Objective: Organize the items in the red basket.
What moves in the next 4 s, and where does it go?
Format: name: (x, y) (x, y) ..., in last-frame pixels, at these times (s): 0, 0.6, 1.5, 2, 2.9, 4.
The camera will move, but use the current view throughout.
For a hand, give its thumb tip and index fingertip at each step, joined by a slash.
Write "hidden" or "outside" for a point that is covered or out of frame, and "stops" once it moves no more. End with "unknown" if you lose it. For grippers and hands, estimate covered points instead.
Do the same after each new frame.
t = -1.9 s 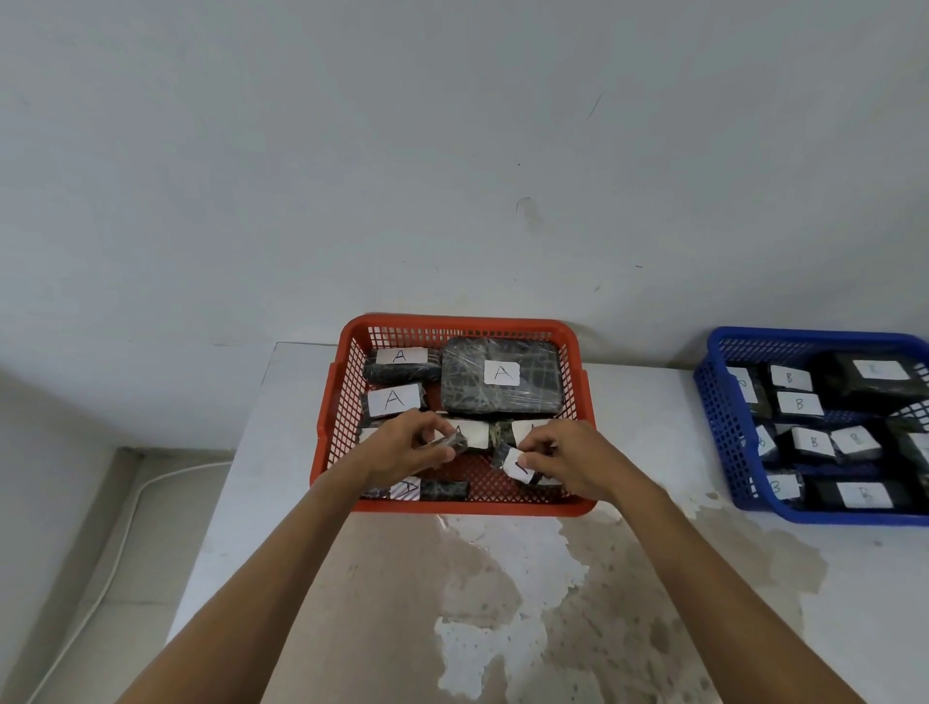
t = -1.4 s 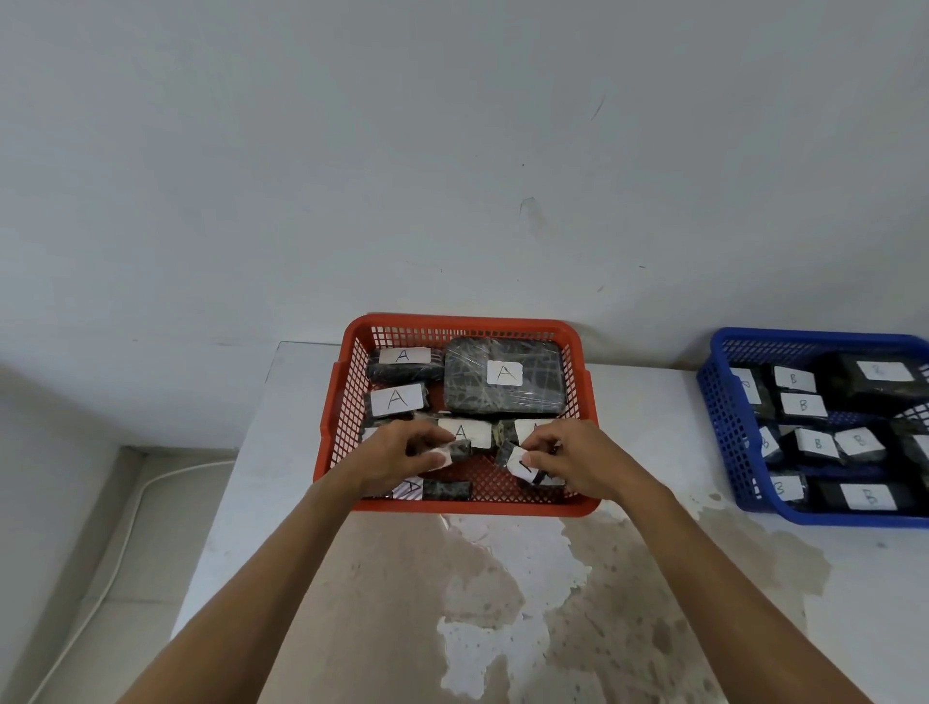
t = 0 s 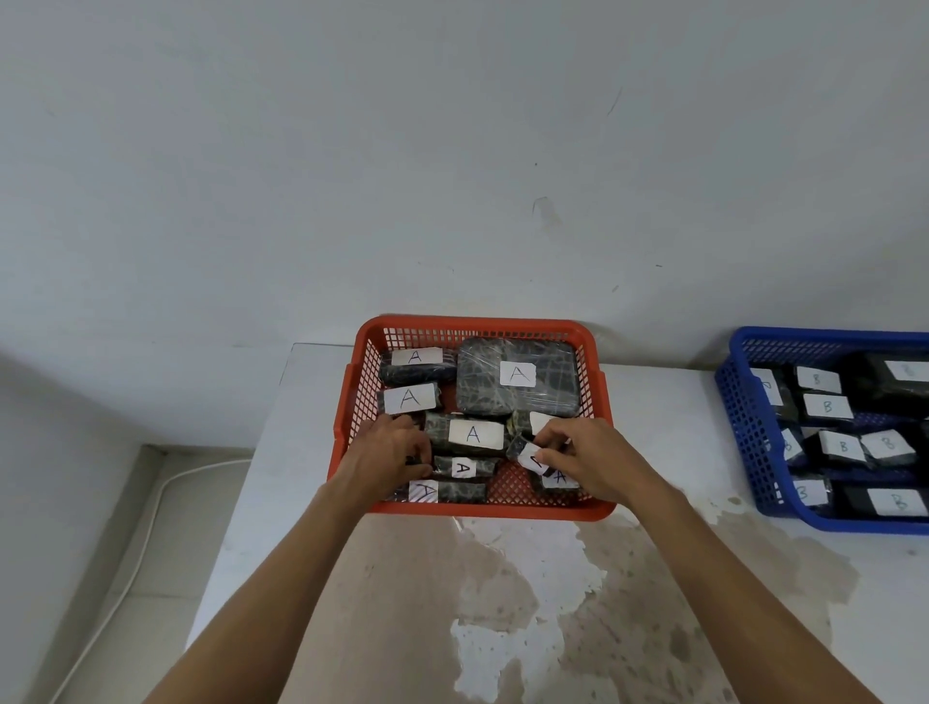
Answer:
tiny black packet labeled A: (530, 456) (533, 483) (517, 493) stops
rectangular black packet with wide A label: (537, 425) (537, 425) (546, 434) (547, 445) (554, 420) (560, 463)
short black packet labeled A: (389, 439) (389, 439) (389, 439) (389, 439) hidden (468, 442)
long camouflage-wrapped packet labeled A: (470, 433) (470, 433) (470, 433) (470, 433) (480, 436) (491, 437)
left hand: (431, 461)/(426, 452) (466, 467)/(465, 456) (512, 479)/(505, 467) (507, 470)/(497, 456) (459, 443)/(460, 421) (482, 452)/(459, 404)
right hand: (537, 450)/(536, 446) (537, 473)/(535, 466) (555, 444)/(550, 413) (549, 453)/(551, 418) (565, 409)/(563, 397) (565, 447)/(566, 427)

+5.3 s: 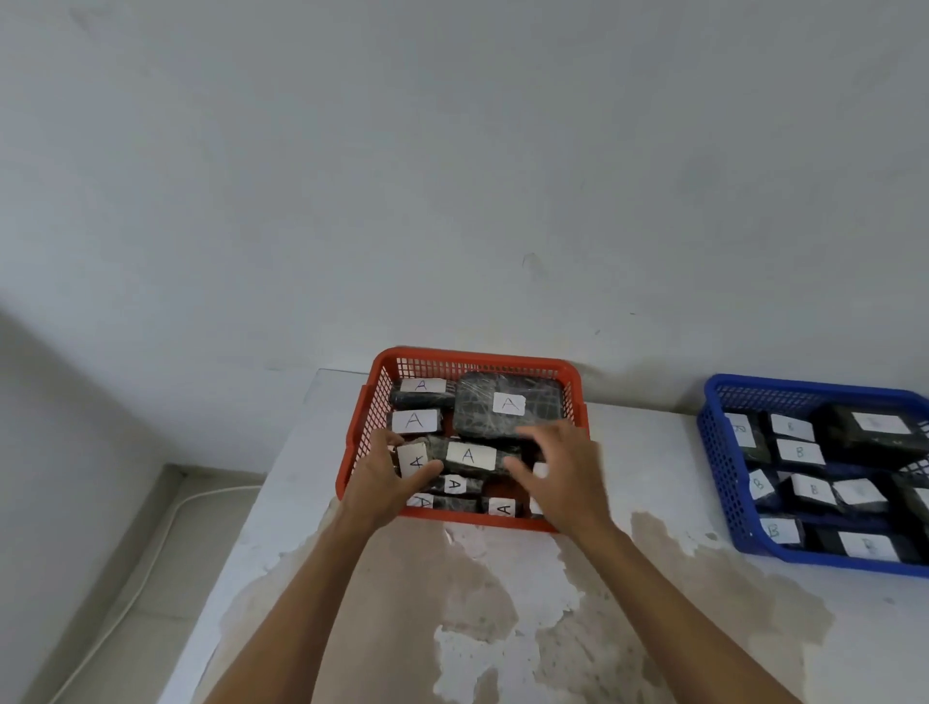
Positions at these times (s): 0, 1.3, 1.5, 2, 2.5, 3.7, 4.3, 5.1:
square black packet with bold blue A label: hidden (515, 405) (513, 409) (430, 456) (432, 450) (510, 399) (550, 416) (476, 435)
short black packet labeled A: (415, 459) hidden hidden (403, 459) (392, 456) (408, 464) stops
left hand: (438, 461)/(403, 440) (456, 457)/(451, 431) (427, 439)/(430, 415) (396, 468)/(401, 430) (391, 468)/(400, 424) (403, 442)/(408, 430) (471, 470)/(428, 436) (396, 475)/(403, 432)
right hand: (503, 455)/(516, 426) (502, 423)/(520, 390) (501, 430)/(516, 395) (428, 476)/(438, 430) (426, 471)/(438, 432) (515, 402)/(505, 386) (558, 412)/(548, 399) (479, 439)/(479, 416)

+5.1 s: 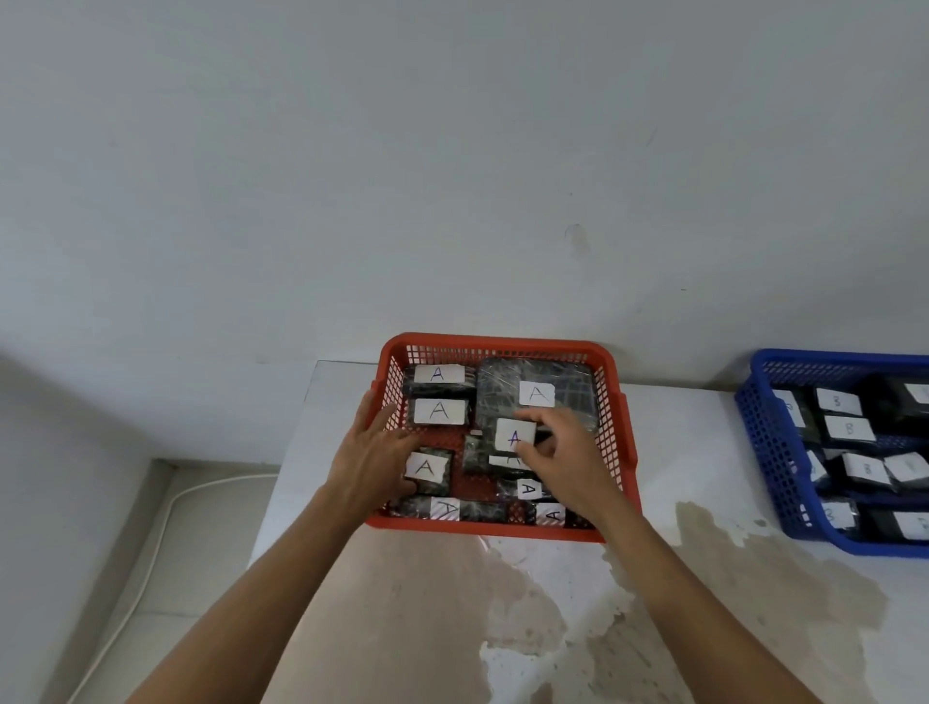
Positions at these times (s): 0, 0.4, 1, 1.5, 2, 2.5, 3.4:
square black packet with bold blue A label: (514, 437) (504, 440) (463, 439) (442, 449) (443, 452) stops
short black packet labeled A: (428, 469) (427, 460) (423, 452) (416, 450) (417, 451) (414, 451) hidden
left hand: (423, 483)/(426, 433) (429, 478)/(421, 414) (435, 474)/(415, 415) (414, 466)/(408, 416) (415, 464)/(418, 407) (433, 490)/(416, 460) (482, 515)/(470, 470)
right hand: (517, 441)/(514, 414) (507, 451)/(509, 420) (444, 449)/(466, 429) (439, 471)/(448, 426) (464, 465)/(460, 432) (522, 465)/(530, 428) (664, 510)/(685, 466)

